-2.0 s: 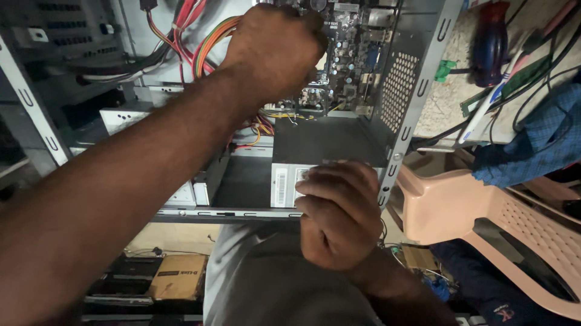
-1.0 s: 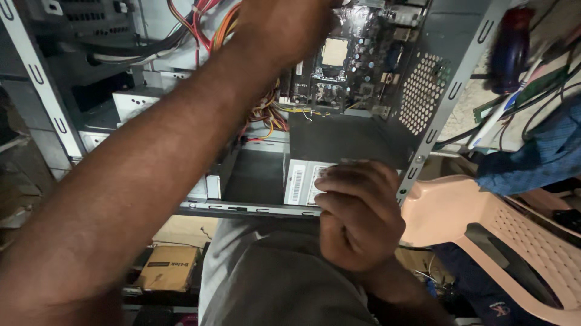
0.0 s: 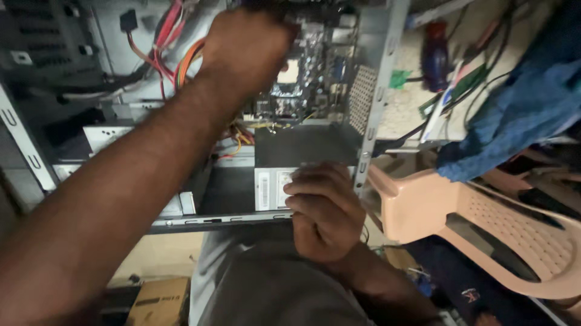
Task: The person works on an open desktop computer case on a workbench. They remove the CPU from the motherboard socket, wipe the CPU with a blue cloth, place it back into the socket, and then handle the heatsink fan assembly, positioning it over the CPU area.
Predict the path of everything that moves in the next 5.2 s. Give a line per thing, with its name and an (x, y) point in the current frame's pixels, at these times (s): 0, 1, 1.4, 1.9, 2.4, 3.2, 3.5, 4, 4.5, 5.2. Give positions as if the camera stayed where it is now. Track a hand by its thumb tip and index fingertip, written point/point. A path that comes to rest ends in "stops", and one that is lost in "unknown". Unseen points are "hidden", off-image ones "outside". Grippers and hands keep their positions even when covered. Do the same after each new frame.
left hand: (275, 61)/(279, 43) (65, 100)/(51, 83) (282, 115)/(284, 110) (277, 103)/(285, 86) (267, 52)/(275, 39) (255, 72)/(256, 68) (262, 50)/(261, 44) (270, 25)/(263, 11) (265, 37)/(255, 22) (265, 40)/(258, 26)
right hand: (297, 202)/(293, 203) (313, 157)/(301, 156) (332, 154)/(322, 145) (311, 151)/(301, 146) (307, 146)/(297, 144) (306, 147)/(295, 145) (312, 130)/(300, 128) (283, 81)/(273, 80) (280, 91)/(269, 91) (284, 85)/(276, 79)

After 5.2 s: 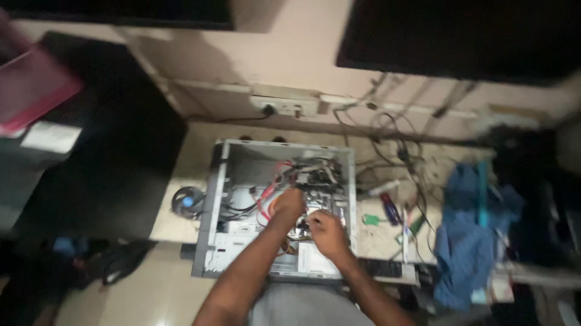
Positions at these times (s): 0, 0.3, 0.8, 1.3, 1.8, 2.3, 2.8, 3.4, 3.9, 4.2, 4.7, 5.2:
screwdriver with blue and red handle: (390, 209) (390, 209) (390, 209) (390, 209) (390, 209) (390, 209) (390, 209) (390, 209) (390, 209) (390, 209) (388, 206) (401, 235)
left hand: (303, 207)/(299, 201) (302, 206)/(298, 202) (305, 202)/(305, 200) (302, 206)/(296, 201) (303, 204)/(296, 197) (296, 198)/(294, 197) (295, 201)/(289, 196) (294, 197)/(292, 196) (291, 193)/(291, 194) (292, 196)/(290, 196) stops
right hand: (313, 223)/(309, 220) (310, 222)/(307, 219) (306, 224)/(299, 213) (224, 296)/(204, 277) (316, 237)/(311, 230) (360, 224)/(360, 211) outside/(190, 272) (313, 251)/(306, 245) (316, 249)/(311, 242) (350, 234)/(348, 231) (381, 214)/(393, 211) (403, 234)/(397, 243)

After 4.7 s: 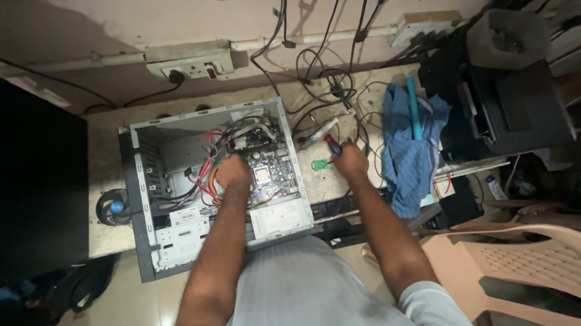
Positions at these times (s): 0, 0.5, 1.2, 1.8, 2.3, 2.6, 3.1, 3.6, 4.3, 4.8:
round CPU heatsink fan: (115, 207) (115, 207) (115, 207) (115, 207) (121, 205) (131, 203) (118, 198) (105, 213) (179, 202) (173, 201)
screwdriver with blue and red handle: (334, 146) (352, 170) (336, 167) (336, 163) (331, 171) stops
left hand: (242, 166)/(238, 165) (242, 164)/(241, 164) (242, 164)/(241, 166) (257, 165)/(253, 162) (126, 199)/(116, 196) (150, 221)/(117, 187) (142, 207)/(113, 184) (97, 209)/(88, 171) (134, 199)/(171, 170) (131, 203)/(165, 178)
right hand: (329, 156)/(340, 150) (353, 169)/(350, 178) (328, 174)/(344, 166) (325, 173)/(326, 167) (309, 166)/(308, 159) (265, 187)/(261, 180) (249, 199)/(248, 191) (251, 197)/(250, 190) (375, 167)/(378, 162) (352, 179)/(359, 176)

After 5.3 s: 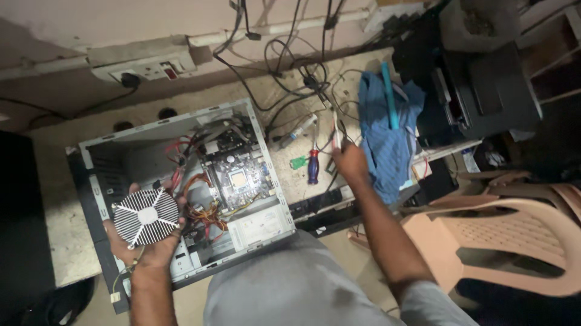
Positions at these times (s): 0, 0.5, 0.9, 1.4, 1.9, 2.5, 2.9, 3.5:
round CPU heatsink fan: (147, 216) (165, 204) (174, 195) (175, 195) (172, 196) (177, 195) (187, 194) (191, 192)
white and blue toothbrush: (338, 134) (265, 149) (231, 152) (233, 147) (234, 147) (247, 157) (247, 167) (253, 171)
left hand: (100, 219)/(134, 186) (114, 215)/(146, 181) (120, 210)/(149, 177) (121, 209)/(149, 177) (119, 210)/(148, 178) (123, 209)/(150, 177) (136, 207)/(157, 180) (144, 206)/(169, 180)
right hand: (335, 149)/(341, 149) (299, 152)/(294, 144) (251, 137)/(246, 130) (251, 133)/(252, 132) (253, 136)/(254, 135) (272, 158)/(274, 159) (280, 171)/(277, 167) (281, 183)/(281, 179)

